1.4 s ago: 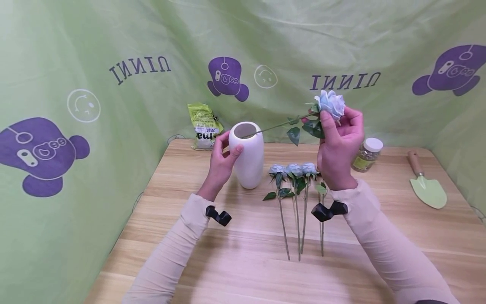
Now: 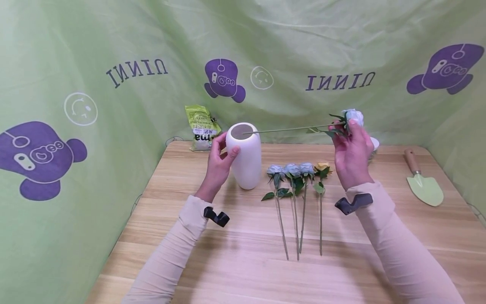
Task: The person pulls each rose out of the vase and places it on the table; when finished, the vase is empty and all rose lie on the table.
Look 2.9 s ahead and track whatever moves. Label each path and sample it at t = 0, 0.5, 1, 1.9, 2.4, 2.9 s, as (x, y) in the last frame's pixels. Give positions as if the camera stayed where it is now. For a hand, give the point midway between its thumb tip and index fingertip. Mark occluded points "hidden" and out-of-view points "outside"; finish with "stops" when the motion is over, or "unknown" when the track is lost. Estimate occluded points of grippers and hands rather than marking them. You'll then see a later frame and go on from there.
light blue rose: (352, 119) (368, 118) (382, 119) (353, 162) (342, 167) (338, 165)
right hand: (352, 117) (367, 117) (384, 119) (357, 162) (346, 170) (342, 167)

